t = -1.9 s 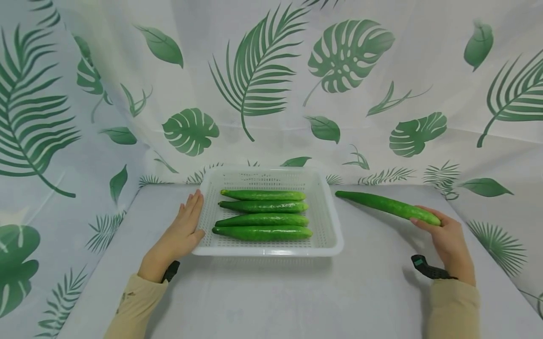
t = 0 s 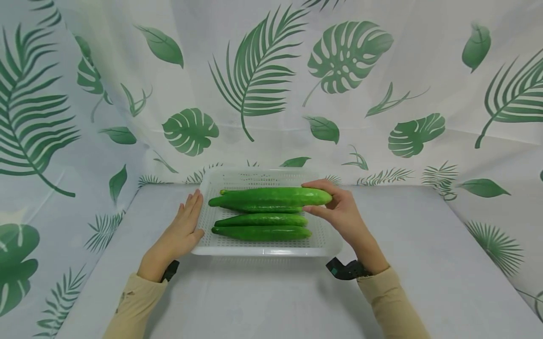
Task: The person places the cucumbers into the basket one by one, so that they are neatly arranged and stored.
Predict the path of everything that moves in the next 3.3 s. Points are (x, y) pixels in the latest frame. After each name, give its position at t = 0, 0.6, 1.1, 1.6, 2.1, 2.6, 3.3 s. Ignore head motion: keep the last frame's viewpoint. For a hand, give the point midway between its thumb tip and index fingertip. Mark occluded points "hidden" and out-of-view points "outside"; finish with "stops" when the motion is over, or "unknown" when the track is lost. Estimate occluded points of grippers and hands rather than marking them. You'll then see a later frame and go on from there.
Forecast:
long green cucumber: (271, 199) (265, 230) (265, 233) (265, 238) (264, 240) stops
right hand: (313, 197) (295, 224) (298, 229) (310, 236) (309, 239) (309, 242) (316, 226)

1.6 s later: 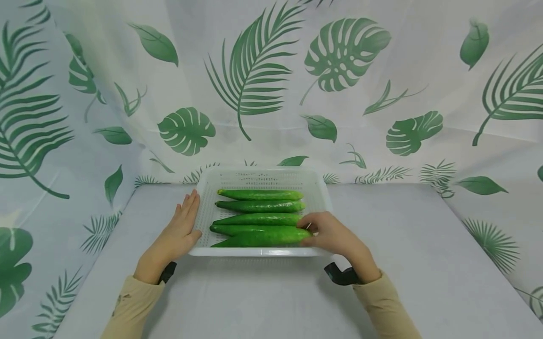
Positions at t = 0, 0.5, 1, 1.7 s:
right hand: (308, 235) (307, 239) (307, 242) (314, 225)

